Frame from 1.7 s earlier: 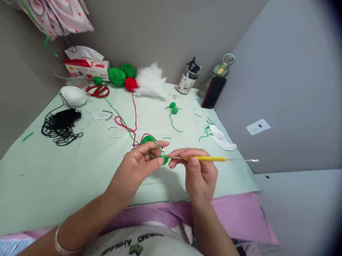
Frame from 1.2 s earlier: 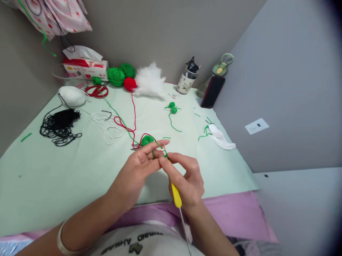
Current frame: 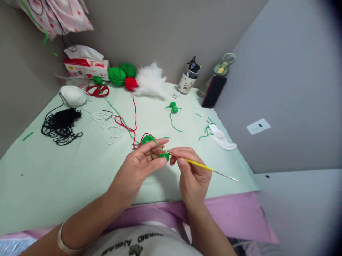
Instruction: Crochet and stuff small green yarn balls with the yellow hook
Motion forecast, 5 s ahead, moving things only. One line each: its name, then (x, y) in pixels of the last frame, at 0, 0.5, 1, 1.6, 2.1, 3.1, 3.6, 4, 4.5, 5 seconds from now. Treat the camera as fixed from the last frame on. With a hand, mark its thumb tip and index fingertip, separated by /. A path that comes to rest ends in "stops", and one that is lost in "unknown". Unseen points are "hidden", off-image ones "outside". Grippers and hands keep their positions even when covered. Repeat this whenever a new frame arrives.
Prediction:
yellow-handled crochet hook: (198, 164) (202, 156) (181, 189) (184, 185) (196, 162) (190, 200) (204, 163) (204, 161) (204, 168) (197, 155)
right hand: (177, 158)/(171, 155) (191, 155)/(180, 157) (173, 167)/(164, 160) (170, 164)/(163, 159) (180, 156)/(173, 154) (170, 170)/(160, 163) (186, 157)/(178, 155) (186, 157)/(177, 156) (181, 160)/(176, 155) (185, 153)/(177, 153)

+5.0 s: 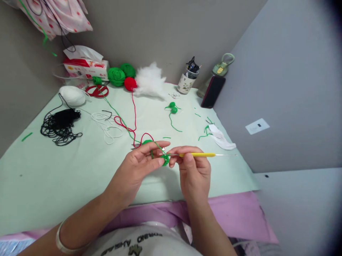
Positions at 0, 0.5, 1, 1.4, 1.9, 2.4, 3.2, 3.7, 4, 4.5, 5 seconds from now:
yellow-handled crochet hook: (198, 155) (199, 183) (172, 191) (206, 163) (201, 159) (198, 152) (206, 157) (195, 160) (209, 166) (202, 155) (210, 158)
small unfinished green crochet piece: (166, 159) (162, 158) (163, 155) (161, 154) (164, 158) (164, 162) (162, 156) (168, 161) (165, 157) (168, 161) (166, 163)
left hand: (167, 156)/(169, 144) (163, 156)/(166, 147) (165, 151)/(166, 138) (162, 152)/(163, 135) (169, 157)/(169, 138) (169, 160)/(171, 145) (166, 152)/(168, 140) (170, 159)/(162, 134) (168, 154)/(169, 142) (172, 161)/(170, 142) (168, 160)/(169, 144)
right hand: (186, 153)/(177, 153) (176, 170)/(169, 164) (165, 167)/(156, 161) (191, 157)/(184, 155) (185, 156)/(177, 156) (187, 152)/(180, 155) (189, 154)/(182, 152) (173, 160)/(169, 156) (186, 158)/(182, 155) (184, 153)/(178, 152) (191, 157)/(183, 157)

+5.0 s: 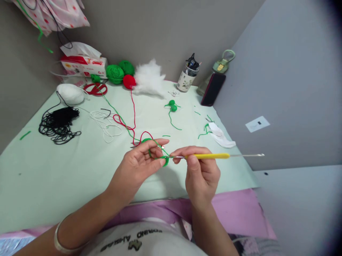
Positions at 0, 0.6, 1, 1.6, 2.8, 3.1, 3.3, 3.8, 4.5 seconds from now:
yellow-handled crochet hook: (209, 156) (205, 183) (201, 182) (202, 157) (202, 151) (208, 176) (183, 198) (200, 167) (200, 154)
right hand: (190, 155)/(182, 155) (180, 170)/(172, 166) (178, 166)/(172, 162) (185, 154)/(179, 154) (190, 152)/(182, 154) (184, 167)/(176, 162) (169, 168)/(161, 162) (175, 158)/(168, 154) (184, 151)/(178, 150)

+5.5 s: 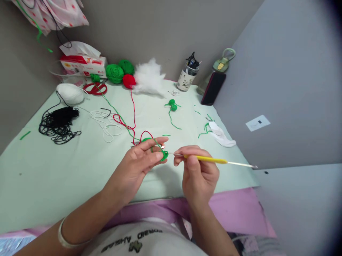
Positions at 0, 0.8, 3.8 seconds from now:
yellow-handled crochet hook: (206, 159) (186, 172) (150, 129)
left hand: (166, 153)/(168, 141) (161, 154)/(161, 137) unknown
right hand: (186, 157)/(178, 154) (165, 161)/(157, 155) (149, 131)/(143, 133)

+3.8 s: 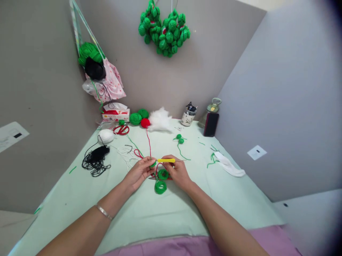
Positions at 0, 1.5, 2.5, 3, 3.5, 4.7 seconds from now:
yellow-handled crochet hook: (166, 161) (166, 162) (177, 156) (170, 156) (166, 158) (156, 163)
small unfinished green crochet piece: hidden (155, 166) (168, 163) (168, 169) (165, 169) (168, 174)
right hand: (166, 163)/(161, 164) (162, 167)/(158, 166) (170, 161)/(167, 157) (169, 168)/(167, 167) (170, 169)/(166, 172) (172, 164)/(173, 170)

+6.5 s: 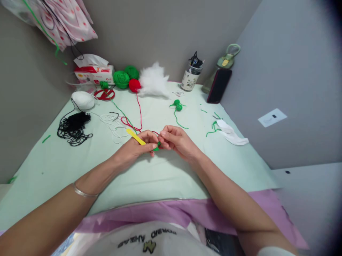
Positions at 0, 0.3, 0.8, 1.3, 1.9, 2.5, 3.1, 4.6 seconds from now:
left hand: (159, 146)/(155, 146) (159, 143)/(161, 142) (154, 135)/(153, 138) (157, 139)/(152, 138) (160, 138)/(155, 139) (157, 137)/(155, 139) (156, 135)/(157, 139) (158, 138)/(157, 142)
right hand: (159, 132)/(164, 139) (160, 129)/(159, 133) (156, 140)/(150, 142) (156, 139)/(151, 142) (157, 138)/(156, 139) (157, 136)/(157, 137) (157, 138)/(153, 138) (159, 140)/(158, 143)

